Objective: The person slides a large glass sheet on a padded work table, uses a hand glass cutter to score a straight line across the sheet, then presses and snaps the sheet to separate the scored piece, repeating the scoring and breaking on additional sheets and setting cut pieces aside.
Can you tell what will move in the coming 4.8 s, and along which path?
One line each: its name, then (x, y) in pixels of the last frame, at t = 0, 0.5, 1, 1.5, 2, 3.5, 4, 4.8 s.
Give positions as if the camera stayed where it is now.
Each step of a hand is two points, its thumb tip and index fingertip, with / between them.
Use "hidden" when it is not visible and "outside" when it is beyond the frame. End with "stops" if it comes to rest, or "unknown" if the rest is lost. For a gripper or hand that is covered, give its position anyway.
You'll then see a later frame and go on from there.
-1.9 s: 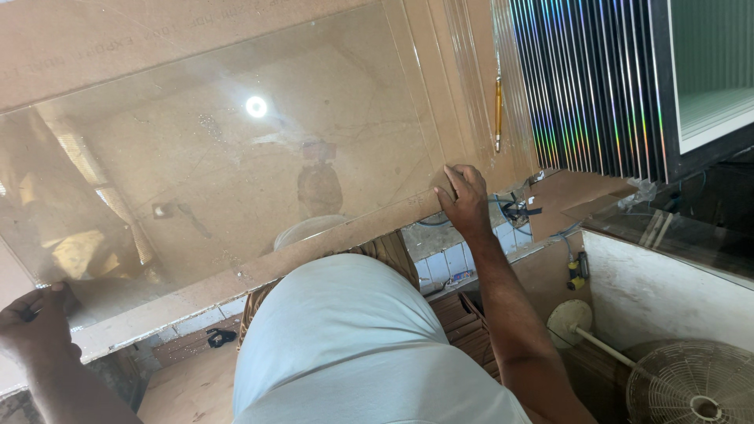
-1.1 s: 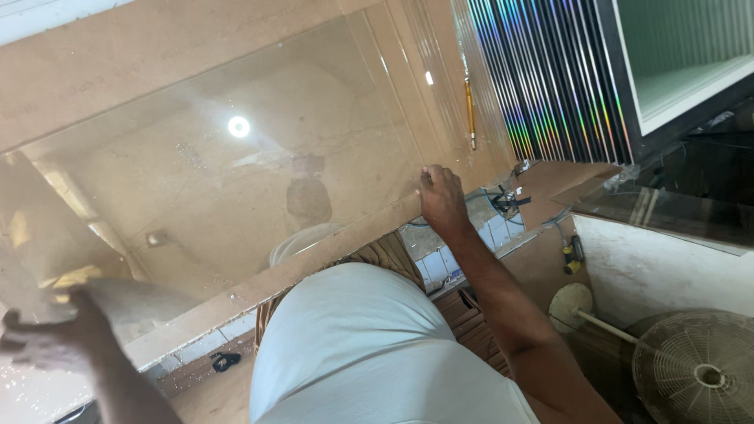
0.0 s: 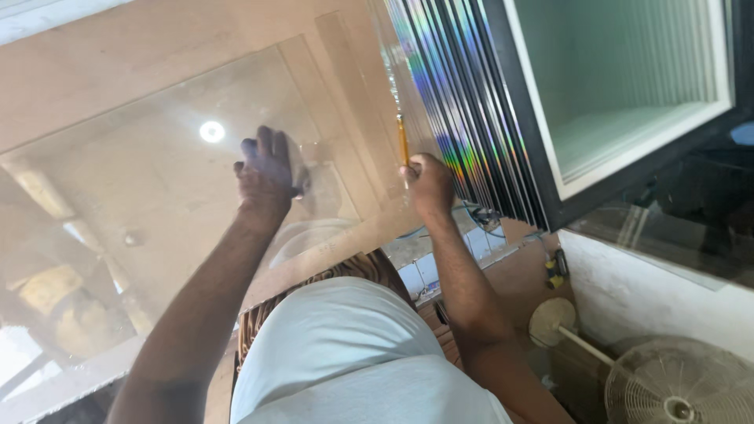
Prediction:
amber-handled glass cutter: (403, 144) (441, 172) (380, 119) (320, 61) (295, 66) (374, 255) (412, 141) (412, 141)
clear glass template sheet: (165, 200) (165, 200) (165, 200) (165, 200) (165, 200) (165, 200) (126, 214) (120, 224)
large clear glass sheet: (179, 196) (179, 196) (179, 196) (179, 196) (179, 196) (179, 196) (144, 207) (126, 222)
left hand: (299, 196)/(275, 132) (292, 200)/(269, 133) (288, 176)/(267, 126) (273, 174)/(268, 117) (271, 175)/(265, 114) (293, 197)/(274, 121) (227, 282)/(208, 276) (177, 308)/(185, 303)
right hand: (403, 168)/(413, 159) (414, 170)/(412, 163) (344, 113)/(343, 103) (291, 53)/(290, 40) (272, 52)/(266, 33) (361, 245)/(359, 231) (362, 200)/(379, 179) (356, 181)/(350, 197)

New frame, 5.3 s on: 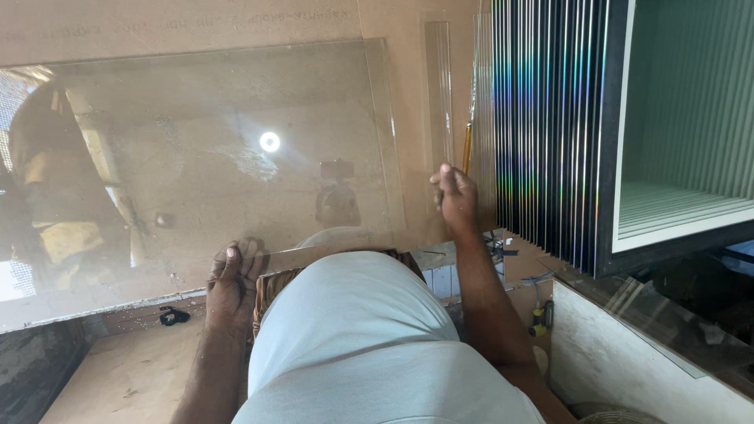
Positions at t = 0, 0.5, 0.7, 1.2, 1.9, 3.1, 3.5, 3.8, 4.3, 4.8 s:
clear glass template sheet: (194, 159) (187, 161) (193, 163) (154, 119) outside hidden hidden hidden hidden hidden
large clear glass sheet: (200, 159) (192, 161) (197, 162) (156, 115) outside hidden hidden hidden hidden hidden
large clear glass sheet: hidden hidden hidden hidden hidden (664, 330) (664, 330) (664, 330) (666, 340) (642, 339)
narrow glass strip: (439, 118) (467, 117) (467, 117) (467, 117) hidden hidden hidden hidden hidden hidden
left hand: (232, 252)/(236, 247) (235, 253)/(245, 243) (215, 254)/(226, 243) (196, 226)/(193, 201) outside/(181, 9) (452, 267)/(449, 261) (523, 269)/(514, 265) (563, 263)/(554, 256) (542, 280)/(528, 276) (556, 290)/(543, 290)
right hand: (444, 167)/(433, 179) (405, 174)/(414, 175) (412, 178)/(419, 178) (426, 130)/(427, 137) outside (558, 351)/(560, 350) (606, 387)/(601, 388) (672, 393)/(664, 394) (716, 379)/(702, 384) (674, 381)/(678, 383)

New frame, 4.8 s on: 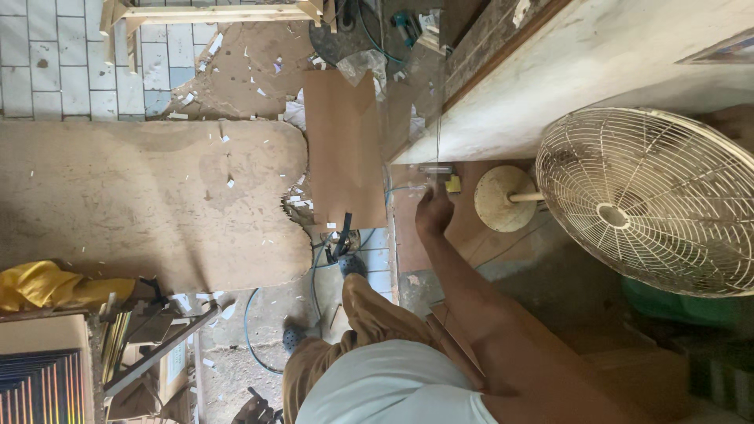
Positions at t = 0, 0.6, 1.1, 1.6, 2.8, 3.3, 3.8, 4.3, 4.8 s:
large clear glass sheet: (412, 147) (415, 180) (395, 216) outside outside outside outside outside outside
left hand: (257, 378)/(270, 374) (265, 390)/(272, 385) outside outside outside outside outside outside outside
right hand: (428, 186)/(435, 175) (420, 220)/(427, 220) (398, 250)/(404, 250) outside outside outside outside outside outside

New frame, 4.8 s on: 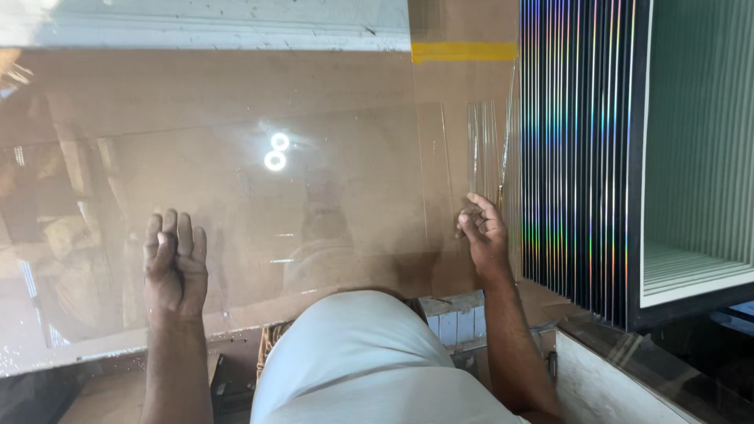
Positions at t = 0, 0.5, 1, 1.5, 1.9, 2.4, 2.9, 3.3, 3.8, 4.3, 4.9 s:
amber-handled glass cutter: (501, 200) (501, 200) (501, 200) (501, 200) (501, 200) (501, 200) (501, 200) (501, 200) (510, 218) (508, 209) (572, 239)
clear glass template sheet: (224, 177) (231, 207) (244, 190) (236, 195) (238, 196) (236, 193) (245, 198) (264, 194) stops
large clear glass sheet: (242, 224) (242, 224) (242, 224) (263, 204) (260, 202) (255, 196) (263, 199) (277, 193) stops
left hand: (163, 235)/(153, 215) (176, 323)/(176, 341) (108, 319)/(61, 329) (91, 323)/(51, 335) (78, 327)/(50, 340) (72, 330)/(41, 344) (388, 229)/(379, 182) (413, 225)/(412, 167) (416, 226)/(417, 168) (416, 226)/(414, 166) (413, 218)/(413, 161)
right hand: (462, 215)/(468, 195) (430, 254)/(450, 227) (426, 269)/(435, 250) (422, 271)/(429, 254) (426, 273)/(431, 258) (425, 273)/(430, 260) (425, 272)/(432, 259) (481, 245)/(487, 238) (500, 237)/(517, 232) (506, 232)/(515, 225) (533, 239)/(539, 228)

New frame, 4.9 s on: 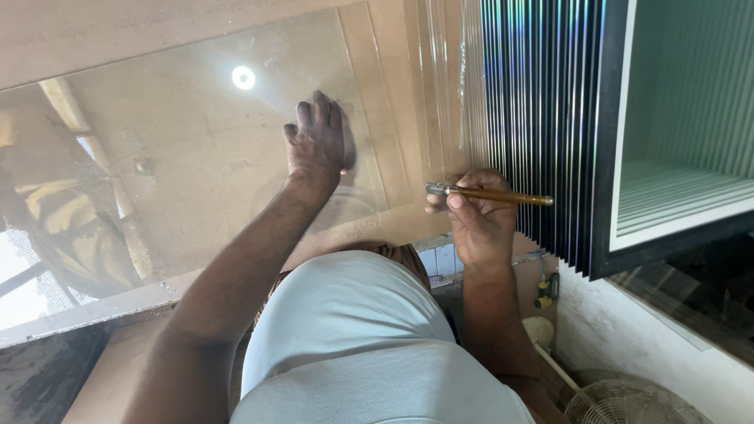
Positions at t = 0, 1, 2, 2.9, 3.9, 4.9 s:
amber-handled glass cutter: (492, 194) (353, 30) (400, 247) (443, 156) stops
clear glass template sheet: (177, 153) (177, 153) (177, 153) (172, 161) (153, 179) outside
large clear glass sheet: (192, 151) (192, 151) (192, 151) (181, 163) (154, 188) outside
narrow glass strip: hidden hidden hidden (391, 116) (422, 82) hidden
left hand: (340, 170)/(328, 99) (318, 131)/(315, 81) (342, 173)/(328, 97) (268, 251)/(278, 249) (238, 262)/(243, 246) outside
right hand: (452, 195)/(459, 181) (333, 12)/outside (394, 236)/(392, 221) (380, 184)/(395, 180) (364, 187)/(379, 171) outside

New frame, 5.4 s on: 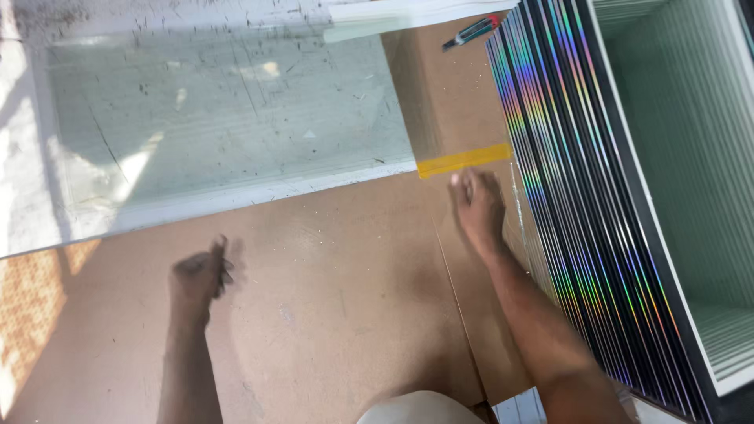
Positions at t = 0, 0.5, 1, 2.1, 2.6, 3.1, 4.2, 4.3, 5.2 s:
left hand: (222, 242)/(228, 270) (393, 365)/(387, 358) (531, 420)/(523, 405) (616, 378)/(601, 364) unknown
right hand: (452, 177)/(463, 172) (522, 410)/(525, 406) outside outside outside outside outside outside outside

